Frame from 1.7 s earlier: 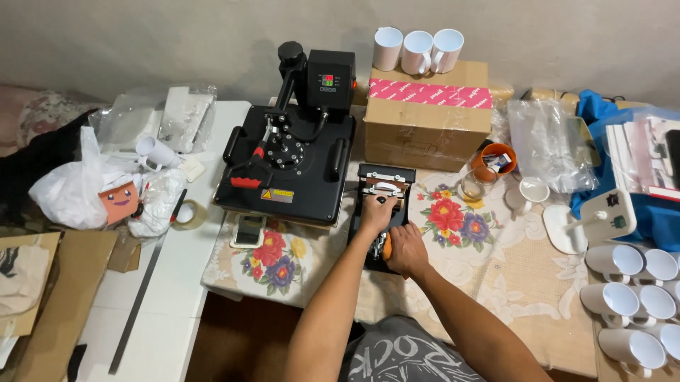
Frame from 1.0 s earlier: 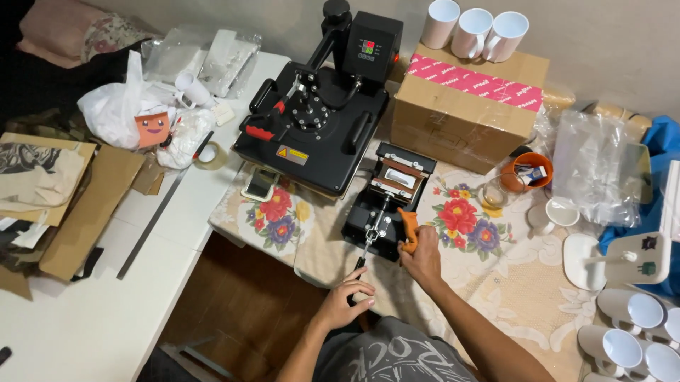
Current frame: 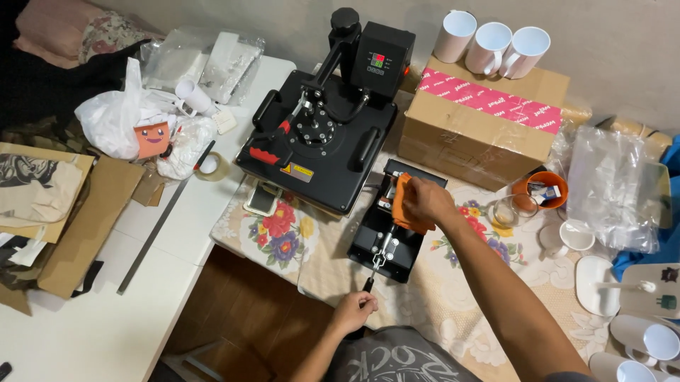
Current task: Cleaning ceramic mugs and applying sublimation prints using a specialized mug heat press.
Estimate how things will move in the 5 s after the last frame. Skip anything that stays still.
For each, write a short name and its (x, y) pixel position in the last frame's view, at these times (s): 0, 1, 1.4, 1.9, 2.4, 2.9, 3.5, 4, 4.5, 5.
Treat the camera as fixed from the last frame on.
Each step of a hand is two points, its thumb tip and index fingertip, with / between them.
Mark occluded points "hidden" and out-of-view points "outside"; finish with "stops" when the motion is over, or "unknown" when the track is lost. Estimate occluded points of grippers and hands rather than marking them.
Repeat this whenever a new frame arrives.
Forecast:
orange cloth: (405, 207) (467, 294) (484, 335) outside outside outside outside (571, 363) (544, 326) (544, 326)
white ceramic mug: hidden (458, 272) (468, 315) outside outside outside outside stops
left hand: (376, 301)/(378, 305) (430, 304)/(429, 301) (457, 278)/(462, 265) (446, 365)/(443, 365) outside outside outside outside (412, 346)/(411, 349) (427, 316)/(424, 316)
right hand: (405, 200)/(412, 192) (469, 297)/(480, 284) (484, 342)/(493, 328) outside outside outside outside (583, 369)/(597, 363) (526, 169)/(533, 163) (495, 70)/(500, 66)

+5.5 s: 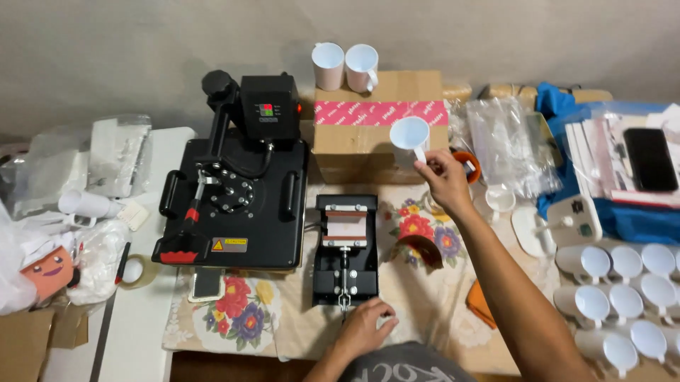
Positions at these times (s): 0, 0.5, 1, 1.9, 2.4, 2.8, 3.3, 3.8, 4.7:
white ceramic mug: (410, 141) (426, 292) (452, 282) (453, 268) (449, 262) (448, 258) (428, 283) (425, 283) (433, 292)
curled brown wrap sheet: (419, 248) (421, 249) (419, 247) (449, 243) (416, 261) (439, 275) (422, 290) stops
left hand: (396, 321)/(392, 318) (402, 262)/(397, 248) (409, 242)/(415, 236) (405, 252)/(417, 246) (411, 255)/(422, 248) (441, 309)/(437, 266) (435, 277)/(423, 258) (440, 278)/(416, 261) (435, 274)/(433, 268)
right hand: (416, 163)/(415, 162) (432, 314)/(431, 310) (456, 309)/(455, 306) (466, 299)/(464, 292) (463, 293)/(460, 284) (475, 275)/(467, 273) (450, 285)/(449, 284) (447, 294)/(449, 290) (446, 302)/(458, 301)

